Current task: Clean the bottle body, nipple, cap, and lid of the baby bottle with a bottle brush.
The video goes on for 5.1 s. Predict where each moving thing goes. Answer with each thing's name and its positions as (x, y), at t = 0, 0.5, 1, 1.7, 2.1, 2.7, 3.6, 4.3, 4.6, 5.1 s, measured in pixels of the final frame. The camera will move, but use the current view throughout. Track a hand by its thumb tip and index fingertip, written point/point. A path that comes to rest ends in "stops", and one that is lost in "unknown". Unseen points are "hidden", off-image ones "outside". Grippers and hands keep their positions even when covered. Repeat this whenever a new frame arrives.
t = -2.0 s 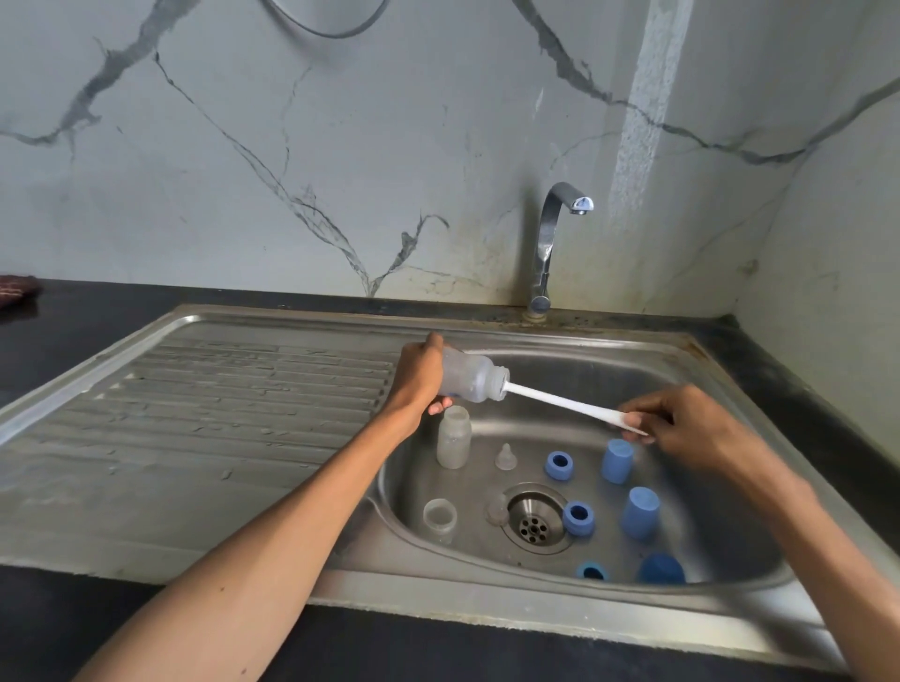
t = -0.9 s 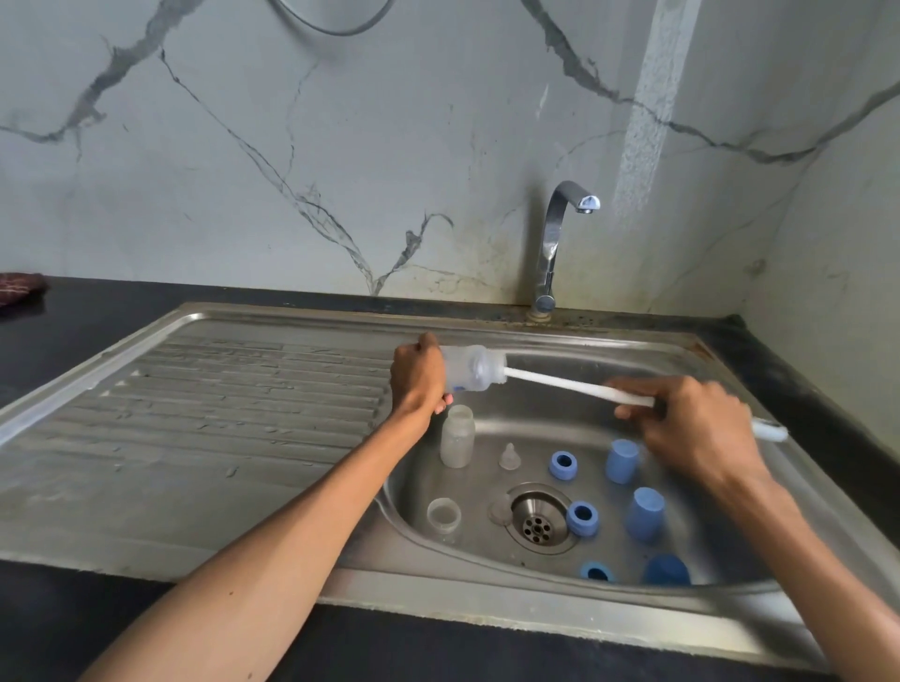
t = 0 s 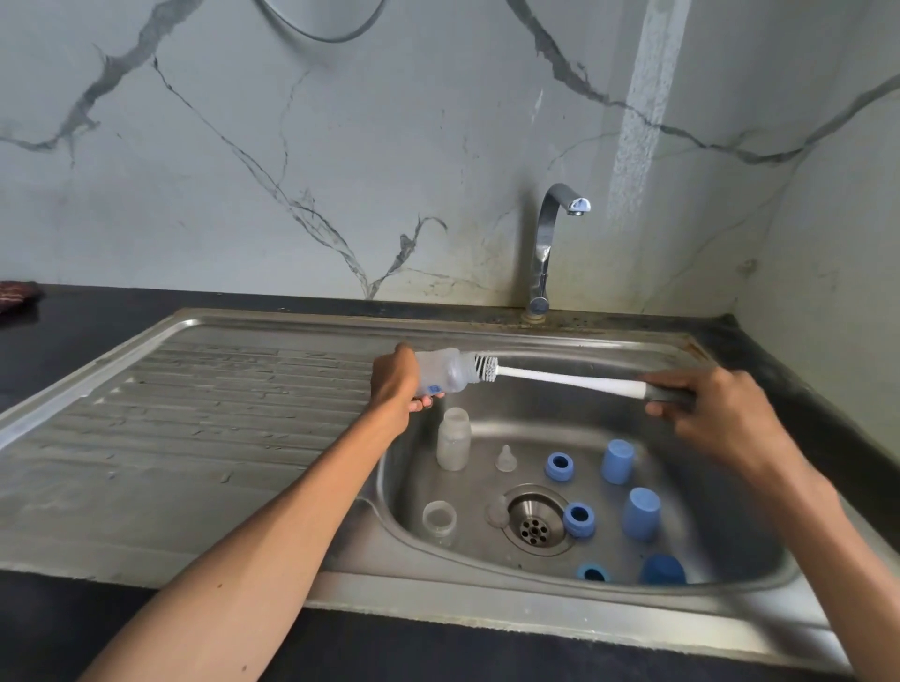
white and grey bottle brush: (619, 387) (599, 368) (589, 377) (577, 378) (569, 380) (571, 383) (593, 372) (586, 380) (569, 381) (562, 379)
clear baby bottle with blue print: (443, 371) (437, 339) (453, 348) (457, 352) (442, 346) (459, 350) (482, 353) (432, 343) (437, 348) (453, 354)
left hand: (404, 359)/(425, 370) (409, 308)/(429, 339) (472, 349)/(467, 346) (477, 348)/(467, 349) (463, 344)/(444, 343) (483, 365)/(467, 344) (501, 374)/(486, 341) (457, 359)/(433, 351) (457, 359)/(433, 350) (480, 362)/(452, 361)
right hand: (652, 409)/(644, 375) (639, 392)/(621, 400) (624, 407)/(612, 381) (611, 413)/(604, 376) (601, 406)/(592, 382) (592, 405)/(583, 390) (620, 404)/(617, 374) (618, 410)/(612, 378) (594, 411)/(591, 379) (585, 406)/(585, 375)

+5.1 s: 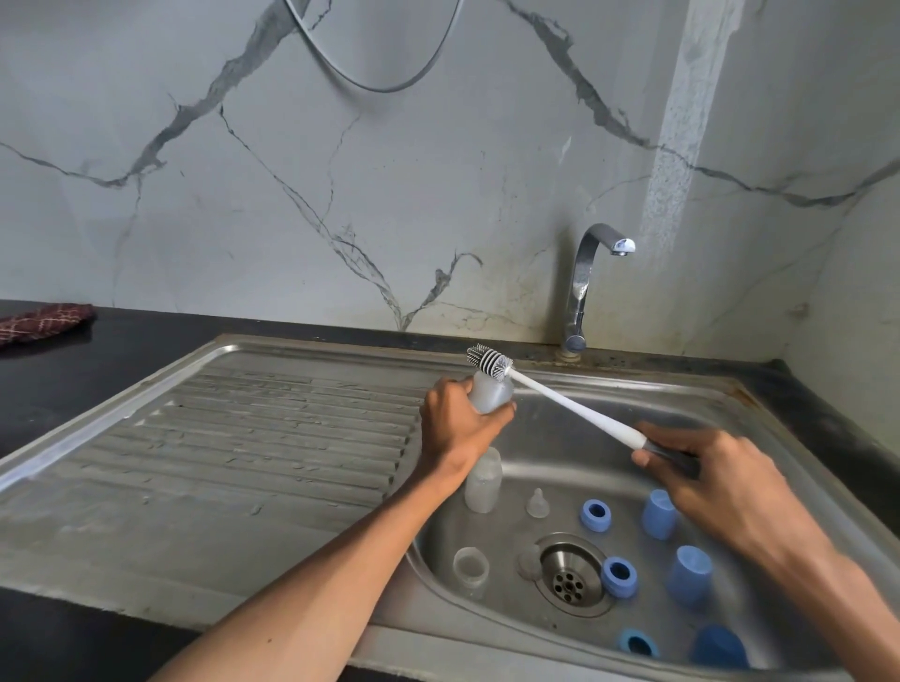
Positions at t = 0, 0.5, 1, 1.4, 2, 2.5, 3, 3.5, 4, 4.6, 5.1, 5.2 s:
white and grey bottle brush: (607, 423) (631, 421) (604, 426) (594, 439) (598, 435) (597, 445) (590, 453) (588, 457) (590, 462) (601, 477) (618, 483) (614, 471)
clear baby bottle with blue print: (489, 391) (481, 383) (490, 386) (466, 377) (500, 379) (486, 374) (489, 374) (496, 377) (496, 386) (474, 376) (482, 378) (491, 379)
left hand: (517, 401)/(488, 398) (503, 383)/(484, 393) (491, 375)/(491, 378) (469, 368)/(475, 372) (500, 370)/(508, 372) (480, 353)/(499, 365) (485, 364)/(495, 361) (490, 381)/(503, 364) (483, 368)/(509, 369) (456, 354)/(482, 360) (480, 356)/(498, 365) (491, 364)/(507, 372)
right hand: (633, 454)/(632, 420) (659, 451)/(655, 418) (628, 462)/(625, 430) (622, 482)/(611, 438) (626, 492)/(611, 448) (627, 508)/(607, 469) (622, 521)/(603, 491) (620, 522)/(601, 501) (622, 527)/(613, 521) (635, 541)/(632, 534) (654, 555)/(649, 542) (645, 545)/(641, 531)

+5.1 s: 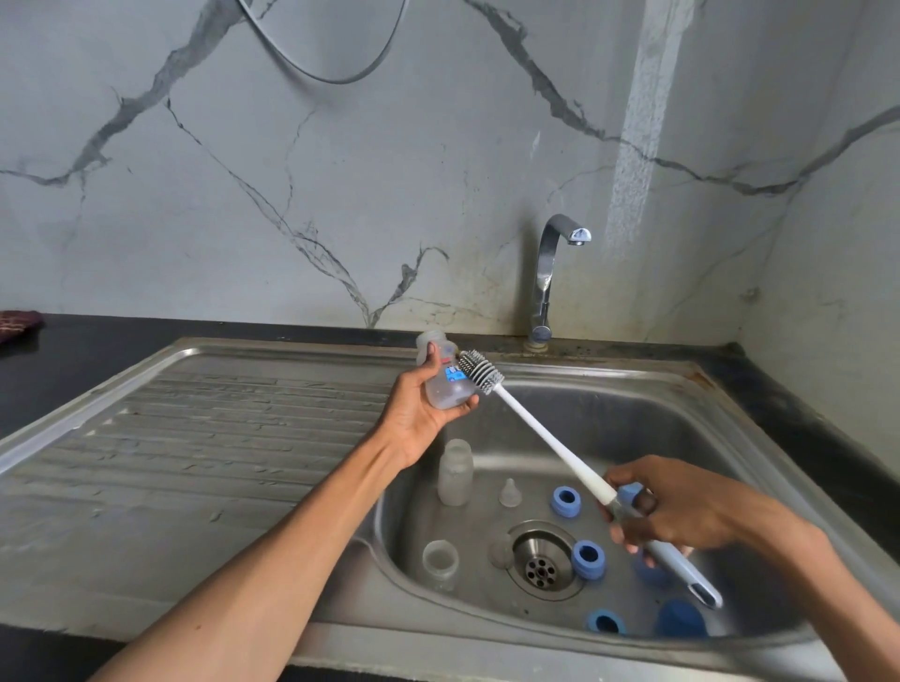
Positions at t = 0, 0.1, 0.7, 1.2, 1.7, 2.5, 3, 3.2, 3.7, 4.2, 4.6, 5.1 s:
white and grey bottle brush: (579, 468) (575, 457) (570, 451) (572, 456) (569, 457) (565, 465) (576, 465) (576, 447) (566, 423) (582, 417) stops
clear baby bottle with blue print: (446, 371) (456, 372) (473, 376) (477, 375) (469, 371) (456, 370) (466, 370) (448, 372) (456, 376) (447, 369) (443, 374) (476, 386)
left hand: (444, 350)/(462, 358) (454, 357)/(471, 364) (462, 356)/(484, 367) (475, 367)/(484, 366) (442, 346)/(475, 354) (443, 344)/(475, 361) (460, 357)/(478, 361) (454, 362)/(454, 356) (476, 379)/(464, 357) (466, 366)/(452, 359) (452, 373)/(453, 372) (489, 392)/(479, 387)
right hand: (614, 536)/(609, 523) (606, 527)/(602, 513) (590, 517)/(587, 503) (598, 530)/(591, 511) (601, 533)/(590, 520) (588, 534)/(587, 529) (597, 527)/(593, 522) (596, 495)/(587, 493) (579, 450)/(566, 416) (598, 443)/(581, 407) (603, 454)/(586, 400) (601, 451)/(581, 403)

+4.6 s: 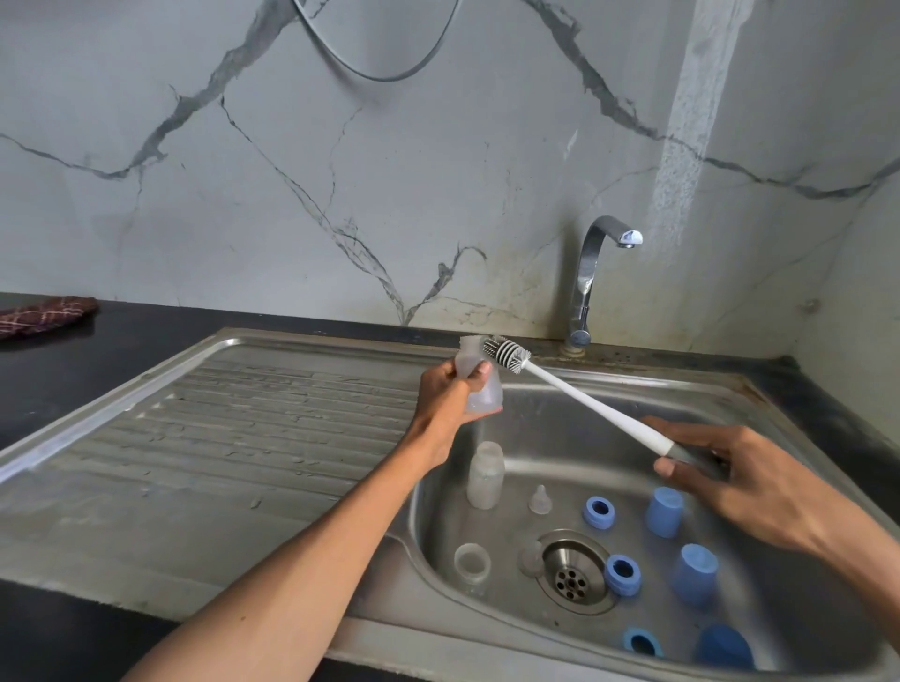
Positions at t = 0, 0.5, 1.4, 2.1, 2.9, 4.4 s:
white and grey bottle brush: (633, 427) (625, 428) (635, 420) (636, 431) (617, 462) (619, 428)
clear baby bottle with blue print: (480, 375) (514, 388) (494, 383) (467, 370) (500, 387) (508, 392)
left hand: (489, 375)/(490, 373) (527, 396)/(516, 390) (517, 389)/(503, 373) (477, 359)/(476, 362) (519, 396)/(492, 364) (521, 417)/(503, 381)
right hand: (651, 467)/(634, 409) (648, 464)/(627, 412) (648, 454)/(634, 409) (650, 464)/(640, 416) (633, 482)/(616, 450) (642, 469)/(626, 414)

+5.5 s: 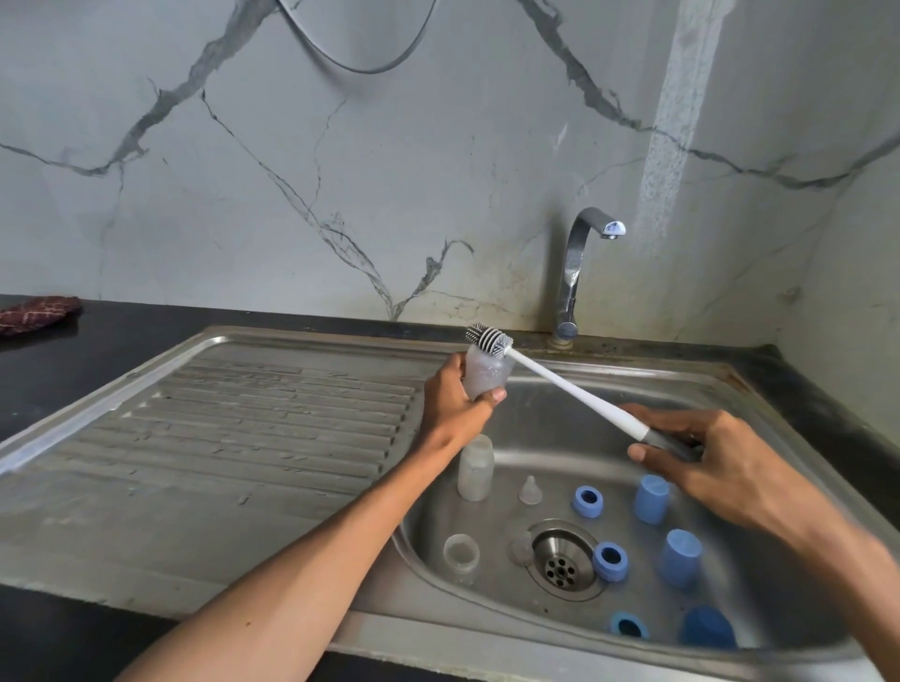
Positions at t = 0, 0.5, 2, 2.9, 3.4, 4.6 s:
white and grey bottle brush: (610, 412) (616, 414) (619, 413) (647, 430) (642, 437) (639, 440)
clear baby bottle with blue print: (485, 373) (474, 365) (482, 372) (482, 467) (456, 514) (466, 511)
left hand: (503, 396)/(479, 371) (491, 387)/(467, 363) (503, 396)/(483, 372) (506, 478)/(489, 432) (468, 539)/(467, 481) (523, 546)/(534, 542)
right hand: (631, 453)/(618, 400) (634, 452)/(623, 401) (636, 447)/(626, 402) (661, 456)/(654, 417) (654, 461)/(647, 421) (653, 467)/(645, 429)

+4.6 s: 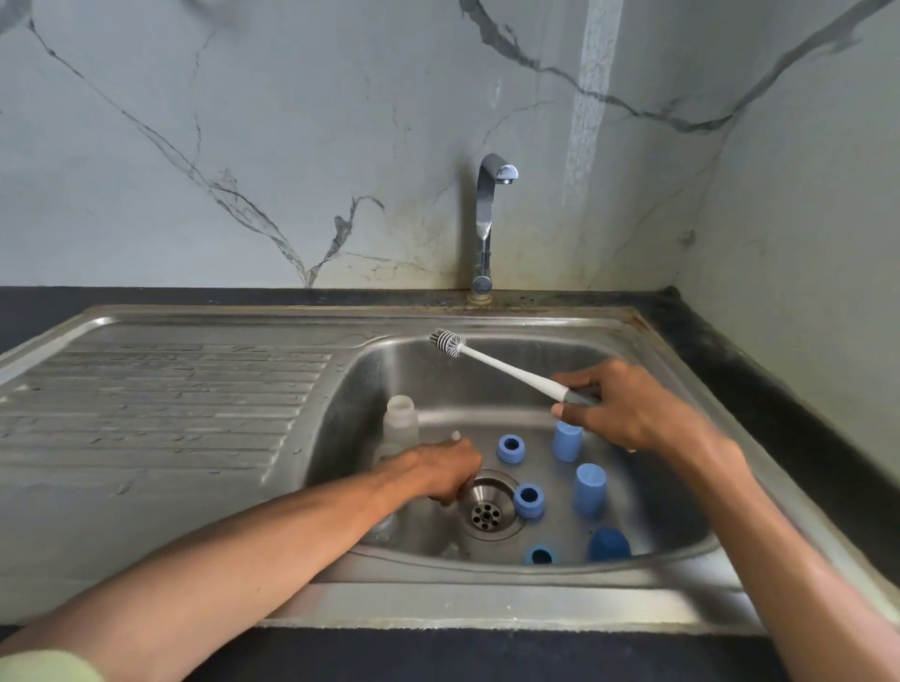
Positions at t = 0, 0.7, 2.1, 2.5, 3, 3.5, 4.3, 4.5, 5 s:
white and grey bottle brush: (541, 384) (543, 382) (516, 397) (567, 373) (518, 416) (530, 369) (510, 370) stops
clear silicone nipple: hidden (388, 342) (377, 340) (402, 373) (379, 346) (357, 328) (377, 312) (384, 319) (373, 329)
left hand: (446, 497)/(457, 492) (378, 348)/(384, 344) (373, 350)/(376, 341) (405, 371)/(407, 364) (373, 348)/(376, 333) (360, 331)/(362, 330) (384, 330)/(389, 321) stops
right hand: (553, 407)/(548, 373) (567, 403)/(551, 386) (536, 410)/(520, 417) (591, 384)/(573, 352) (525, 409)/(510, 443) (540, 380)/(540, 391) (519, 386)/(512, 382) (517, 390)/(511, 380) (519, 389)/(514, 372)

